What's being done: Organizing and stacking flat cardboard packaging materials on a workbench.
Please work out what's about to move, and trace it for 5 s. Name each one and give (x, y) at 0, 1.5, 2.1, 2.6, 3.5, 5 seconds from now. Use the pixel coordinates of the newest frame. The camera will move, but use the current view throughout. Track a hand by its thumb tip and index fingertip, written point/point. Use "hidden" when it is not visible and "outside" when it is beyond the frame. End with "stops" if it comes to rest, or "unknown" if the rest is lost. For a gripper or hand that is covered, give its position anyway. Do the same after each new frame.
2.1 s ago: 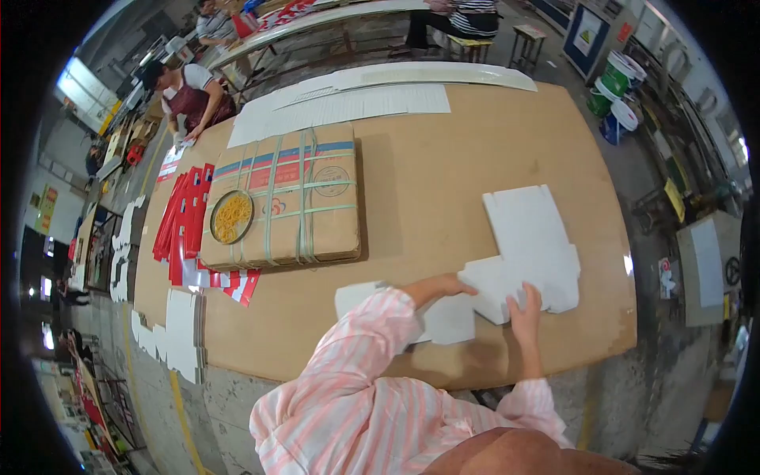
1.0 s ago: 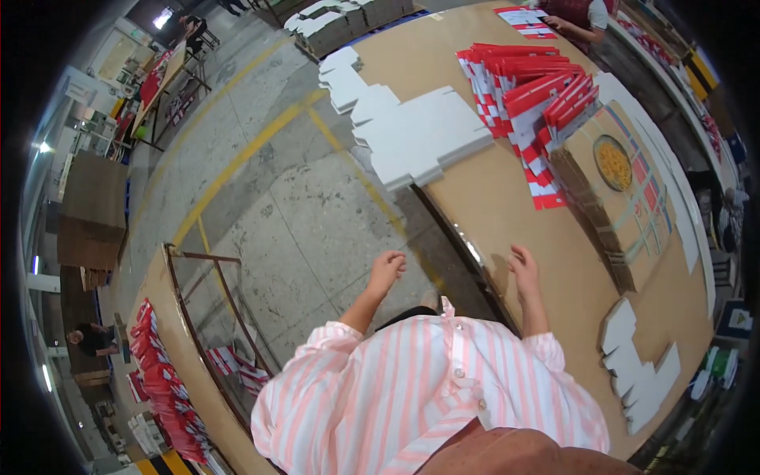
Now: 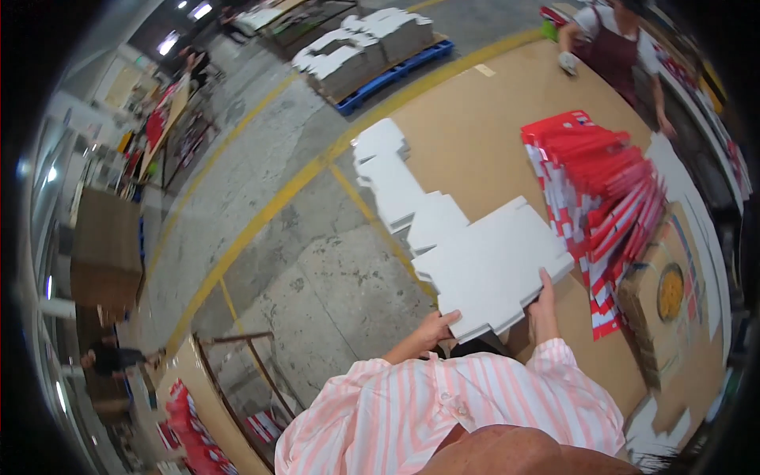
large stack of white die-cut cardboard blanks: (457, 243) (439, 193) (438, 190) (437, 192) (441, 187) (464, 194)
left hand: (457, 312)/(463, 312) (447, 192)/(463, 188) (435, 176)/(455, 182) (431, 159)/(441, 142) (435, 152)/(447, 166) (406, 162)/(410, 146)
right hand: (544, 270)/(537, 268) (514, 300)/(538, 296) (511, 287)/(536, 289) (506, 326)/(527, 324) (522, 326)/(524, 328) (547, 293)/(545, 304)

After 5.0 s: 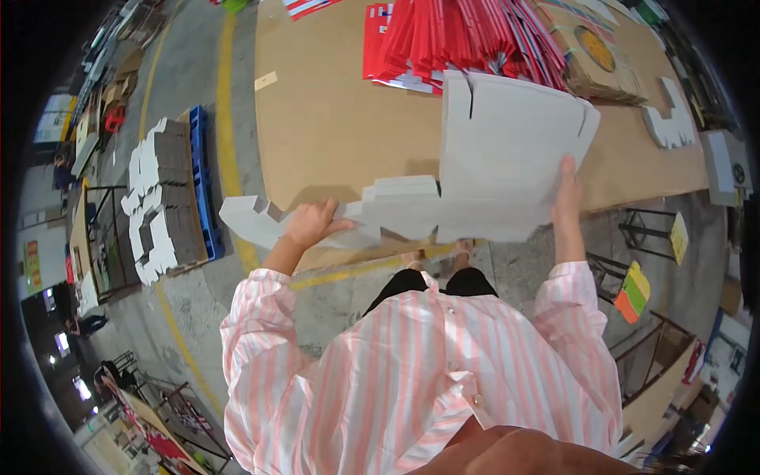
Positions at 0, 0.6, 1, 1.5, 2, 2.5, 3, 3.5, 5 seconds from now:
large stack of white die-cut cardboard blanks: (463, 190) (452, 220) (439, 218) (436, 215) (428, 226) (449, 221) (441, 223) (444, 224) (455, 212)
pile of red and white folded cartons: (463, 36) (463, 36) (463, 36) (475, 47) stops
left hand: (351, 223)/(330, 208) (366, 251)/(353, 242) (364, 252)/(352, 243) (358, 254)/(345, 244) (355, 262)/(339, 253) (370, 249)/(360, 239) (266, 257)/(267, 261) (267, 263)/(272, 259) (259, 282)/(266, 269)
right hand: (568, 164)/(561, 166) (516, 157)/(524, 163) (482, 104)/(478, 110) (498, 98)/(492, 100) (558, 99)/(547, 99) (479, 200)/(481, 175) (483, 212)/(491, 188) (527, 243)/(523, 241) (479, 199)/(492, 173)

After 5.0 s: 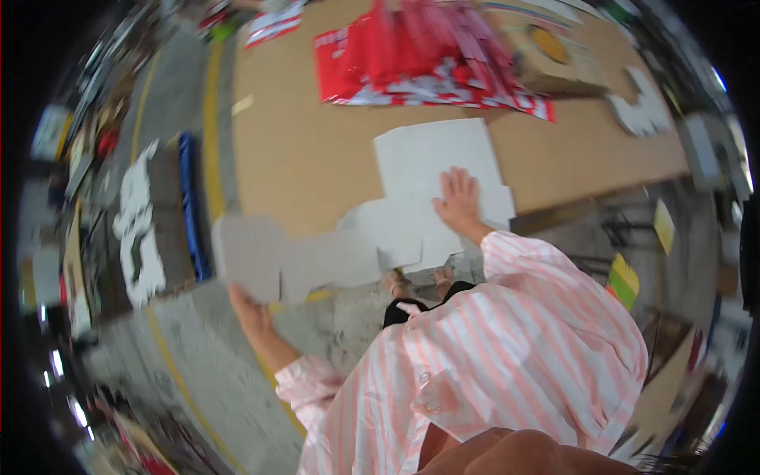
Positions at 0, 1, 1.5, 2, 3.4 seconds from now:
large stack of white die-cut cardboard blanks: (410, 211) (432, 209) (406, 218) (440, 195) (413, 213)
left hand: (229, 286)/(237, 277) (393, 233)/(364, 208) (269, 274)/(266, 269) (463, 231)/(461, 203) (298, 267)/(294, 265)
right hand: (437, 200)/(448, 174) (458, 196)/(466, 169) unknown

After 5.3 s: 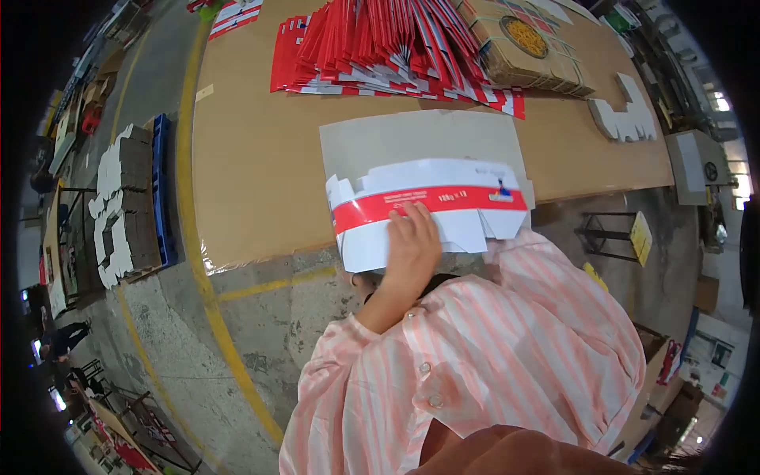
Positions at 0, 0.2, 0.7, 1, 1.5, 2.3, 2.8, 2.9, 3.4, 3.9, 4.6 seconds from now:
large stack of white die-cut cardboard blanks: (422, 178) (418, 182) (388, 204) (405, 189) (390, 193) (402, 206) (400, 200) (401, 200) (394, 201) stops
left hand: (421, 231)/(416, 204) (337, 230)/(317, 214) (248, 256)/(252, 252) (332, 239)/(319, 218) (275, 244)/(263, 238) (247, 266)/(250, 263) (247, 266)/(250, 266) (246, 265)/(253, 262) (250, 268)/(252, 266) stops

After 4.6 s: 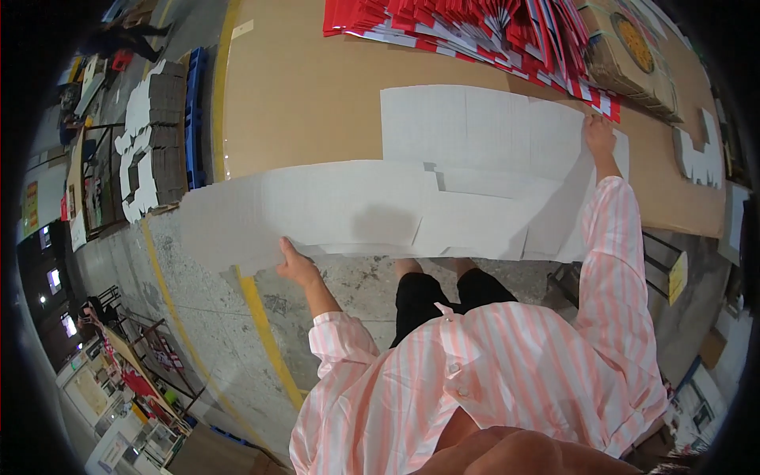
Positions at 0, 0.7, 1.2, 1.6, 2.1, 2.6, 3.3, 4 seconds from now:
large stack of white die-cut cardboard blanks: (451, 190) (463, 190) (456, 190) (464, 189) (453, 186) (437, 185) (437, 163) (390, 184)
left hand: (284, 238)/(282, 238) (286, 235)/(290, 234) (284, 234)/(284, 234) (284, 234)/(287, 230) (280, 230)/(289, 228) (298, 232)/(299, 228) (254, 247)/(261, 244) (237, 214)/(244, 211)
right hand: (588, 115)/(593, 117) (537, 180)/(551, 162) (539, 178)/(553, 160) (542, 179)/(555, 162) (540, 174)/(553, 157) (531, 181)/(549, 165) (534, 175)/(551, 161) (526, 175)/(548, 166)

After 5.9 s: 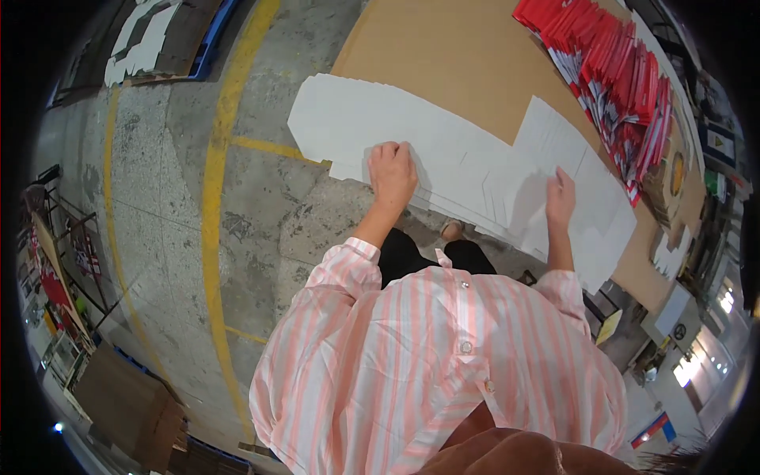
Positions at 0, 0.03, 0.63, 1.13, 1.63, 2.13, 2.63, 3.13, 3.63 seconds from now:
large stack of white die-cut cardboard blanks: (487, 176) (490, 177) (524, 189) (549, 206) (607, 255) (565, 214) (571, 220) (571, 218) (552, 203)
left hand: (411, 160)/(410, 147) (412, 160)/(411, 147) (411, 176)/(439, 165) (473, 202)/(463, 187) (602, 293)/(619, 282) (529, 228)/(519, 210) (570, 243)/(571, 225) (567, 255)/(567, 237) (481, 199)/(467, 186)
right hand: (550, 178)/(557, 166) (557, 188)/(565, 178) (601, 226)/(607, 218) (587, 231)/(597, 222) unknown

